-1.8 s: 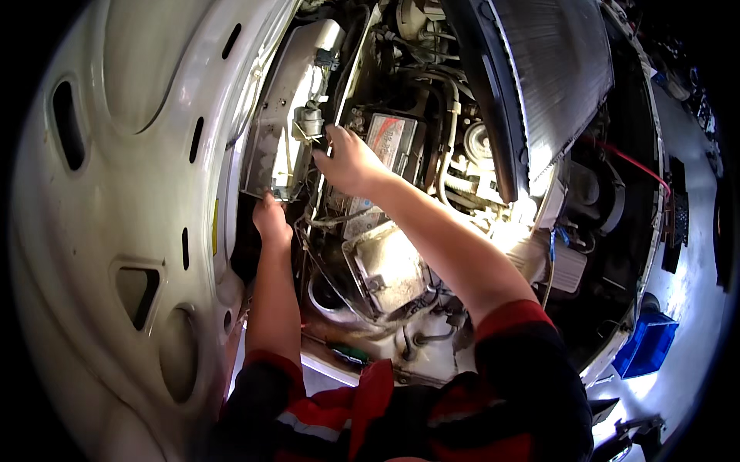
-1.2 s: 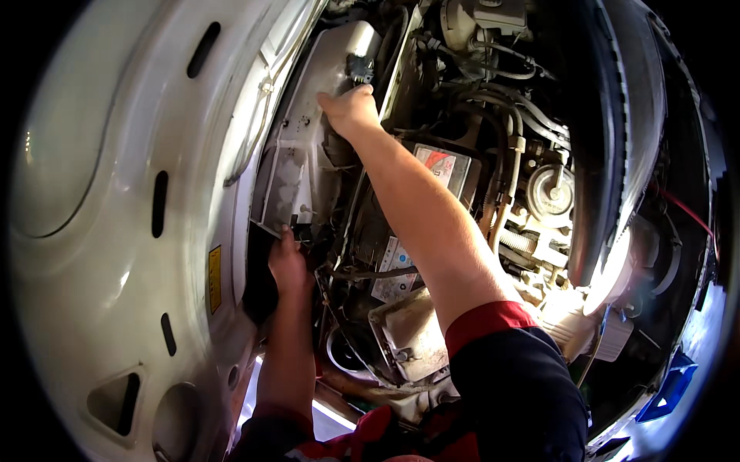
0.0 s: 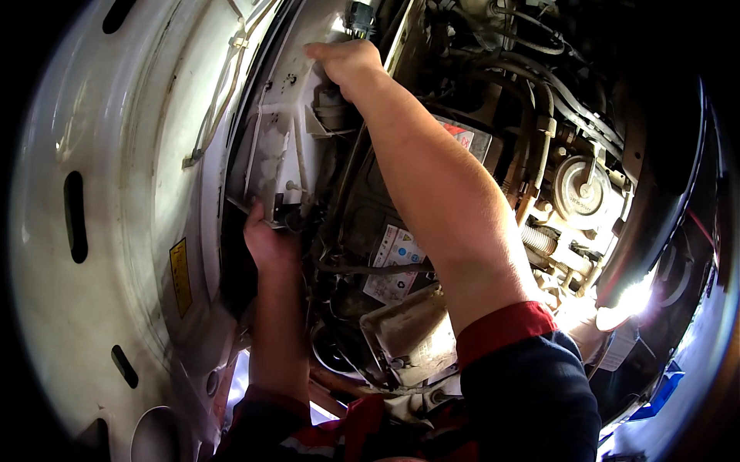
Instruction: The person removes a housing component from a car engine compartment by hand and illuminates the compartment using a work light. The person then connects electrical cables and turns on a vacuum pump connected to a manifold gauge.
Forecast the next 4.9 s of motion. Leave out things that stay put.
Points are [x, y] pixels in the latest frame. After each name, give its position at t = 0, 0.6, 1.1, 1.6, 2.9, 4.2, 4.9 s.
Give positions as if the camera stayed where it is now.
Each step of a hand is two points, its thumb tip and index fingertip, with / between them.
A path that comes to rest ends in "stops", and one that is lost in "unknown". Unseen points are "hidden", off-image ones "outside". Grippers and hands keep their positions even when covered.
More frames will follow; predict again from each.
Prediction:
long off-white plastic housing: [296, 107] [294, 118] [293, 110] [294, 111] [295, 112] [296, 117] [288, 122]
left hand: [258, 198]/[275, 180] [256, 212]/[276, 196] [253, 203]/[271, 183] [254, 203]/[272, 185] [255, 206]/[275, 186] [258, 211]/[273, 197] [250, 214]/[267, 196]
right hand: [307, 48]/[326, 69] [306, 57]/[322, 75] [307, 52]/[319, 66] [310, 51]/[326, 67] [303, 46]/[325, 63] [325, 23]/outside [304, 49]/[355, 42]

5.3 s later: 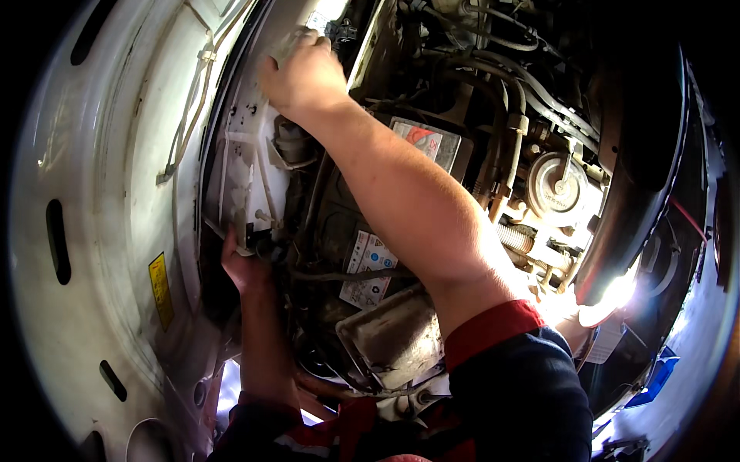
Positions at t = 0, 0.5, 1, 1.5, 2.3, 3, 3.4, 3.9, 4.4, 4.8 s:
long off-white plastic housing: [261, 133] [271, 122] [274, 113] [268, 115] [270, 115] [267, 114] [267, 118] [269, 116] [274, 118] [273, 121]
right hand: [271, 56]/[328, 32] [278, 47]/[328, 33] [299, 11]/outside outside [356, 48]/[351, 44] [287, 1]/outside [286, 2]/outside [291, 5]/[309, 9] [302, 2]/[305, 4] outside/[321, 7]

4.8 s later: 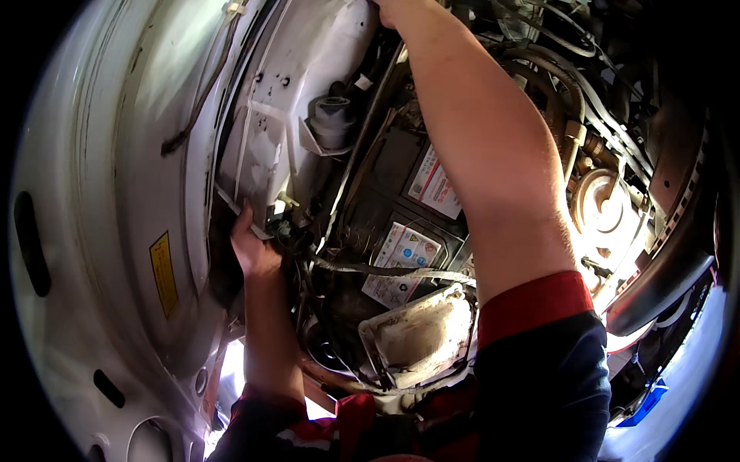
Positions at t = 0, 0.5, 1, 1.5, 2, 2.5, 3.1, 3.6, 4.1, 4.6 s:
long off-white plastic housing: [301, 95] [297, 86] [299, 78] [300, 85] [289, 91] [294, 91] stops
left hand: [247, 205]/[263, 189] [246, 188]/[262, 171] [251, 186]/[266, 168] [281, 207]/[280, 193] [288, 214]/[276, 201] [301, 219]/[290, 206] [300, 219]/[285, 200] [302, 218]/[284, 199] [297, 228]/[284, 209] [295, 227]/[287, 214]

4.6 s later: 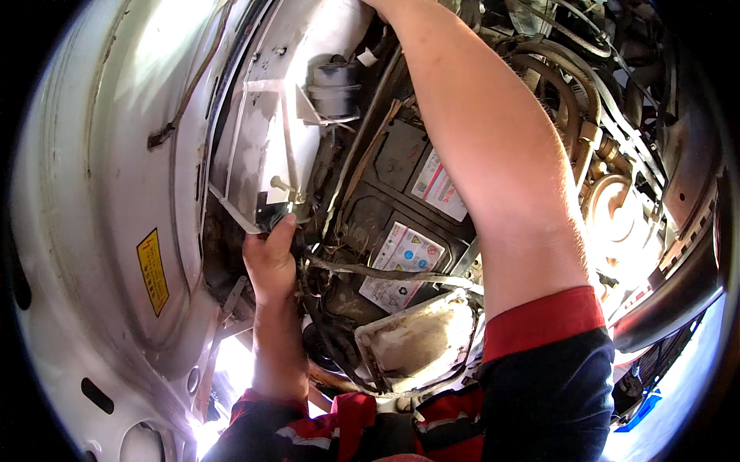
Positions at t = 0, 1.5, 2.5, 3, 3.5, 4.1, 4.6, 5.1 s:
long off-white plastic housing: [293, 76] [292, 77] [296, 69] [306, 65] [280, 87] [318, 54] [298, 68] [288, 86]
left hand: [289, 218]/[280, 203] [295, 223]/[286, 206] [228, 177]/[239, 164] [233, 174]/[246, 162] [221, 203]/[235, 187] [236, 158]/[249, 144] [231, 179]/[241, 166] [223, 193]/[235, 179]

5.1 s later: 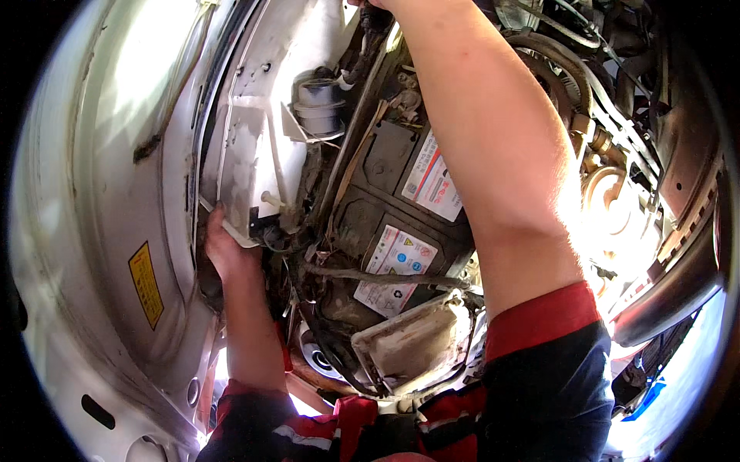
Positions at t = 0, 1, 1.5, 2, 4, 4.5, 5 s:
long off-white plastic housing: [275, 95] [267, 89] [274, 74] [259, 85] [271, 83] [267, 85] [265, 86]
left hand: [217, 205]/[229, 190] [209, 194]/[220, 179] [208, 174]/[220, 157] [191, 178]/[204, 173] [229, 210]/[238, 200] [248, 220]/[223, 198] [245, 210]/[221, 197]

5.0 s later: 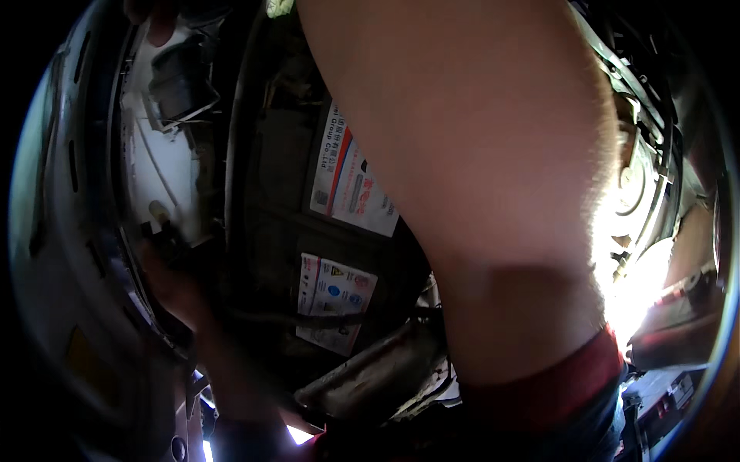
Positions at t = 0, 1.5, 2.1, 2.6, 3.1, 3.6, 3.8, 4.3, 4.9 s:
long off-white plastic housing: [153, 106] [169, 84] [165, 97] [164, 95] [160, 97] [164, 94] [165, 93] [157, 96] [171, 84]
left hand: [174, 245]/[147, 238] [164, 234]/[159, 220] [153, 232]/[166, 224] [148, 233]/[168, 227] [149, 234]/[168, 227] [150, 232]/[164, 224] [151, 234]/[162, 227] [147, 236]/[163, 230] [154, 232]/[168, 227]

